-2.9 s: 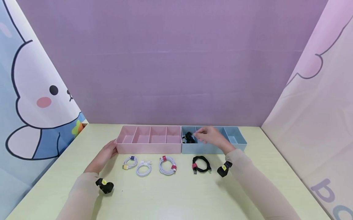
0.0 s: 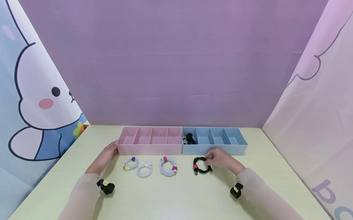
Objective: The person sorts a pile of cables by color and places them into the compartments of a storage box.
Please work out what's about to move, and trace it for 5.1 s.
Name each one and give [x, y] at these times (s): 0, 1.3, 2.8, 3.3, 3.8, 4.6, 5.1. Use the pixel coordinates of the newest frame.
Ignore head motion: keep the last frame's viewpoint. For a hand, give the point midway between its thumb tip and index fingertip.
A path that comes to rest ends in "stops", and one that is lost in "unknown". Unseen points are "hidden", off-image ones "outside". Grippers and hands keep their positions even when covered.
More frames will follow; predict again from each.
black coiled cable with red tie: [202, 165] [202, 166] [201, 159] [201, 153] [200, 147] [197, 140] [196, 136]
right hand: [204, 161] [203, 162] [203, 154] [203, 147] [202, 143] [201, 135] [201, 132]

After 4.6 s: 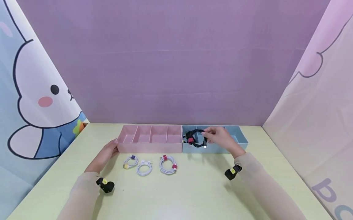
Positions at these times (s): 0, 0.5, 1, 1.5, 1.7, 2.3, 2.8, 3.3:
black coiled cable with red tie: [197, 138] [196, 135] [196, 134] [195, 133] [194, 133] [192, 132] [192, 133] [190, 135]
right hand: [201, 133] [201, 130] [200, 129] [199, 128] [198, 127] [195, 127] stops

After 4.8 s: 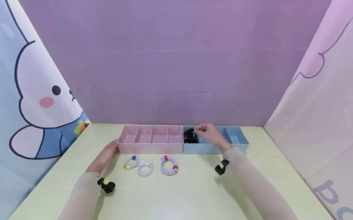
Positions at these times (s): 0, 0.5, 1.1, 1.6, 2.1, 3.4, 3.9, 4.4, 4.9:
right hand: [193, 131] [191, 134] [186, 141] [182, 146] [178, 152] [170, 159] [168, 161] [169, 163] [168, 164]

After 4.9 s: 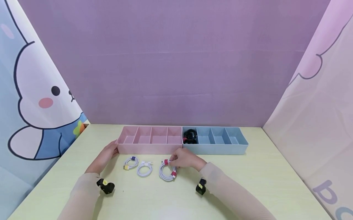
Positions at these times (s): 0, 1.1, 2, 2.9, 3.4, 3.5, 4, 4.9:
white coiled cable with red ties: [168, 170] [168, 167] [170, 159] [172, 149] [174, 145] [174, 144] [175, 140] [176, 136]
right hand: [168, 165] [168, 160] [170, 152] [173, 144] [176, 139] [176, 138] [177, 135] [177, 130]

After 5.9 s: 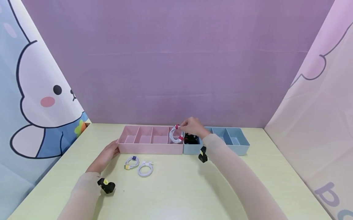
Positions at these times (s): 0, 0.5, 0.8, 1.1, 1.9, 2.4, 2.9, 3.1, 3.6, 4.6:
right hand: [178, 129] [175, 127] [174, 127] [172, 128] [166, 134] [159, 141] [152, 150] [150, 153] [147, 160] [145, 166]

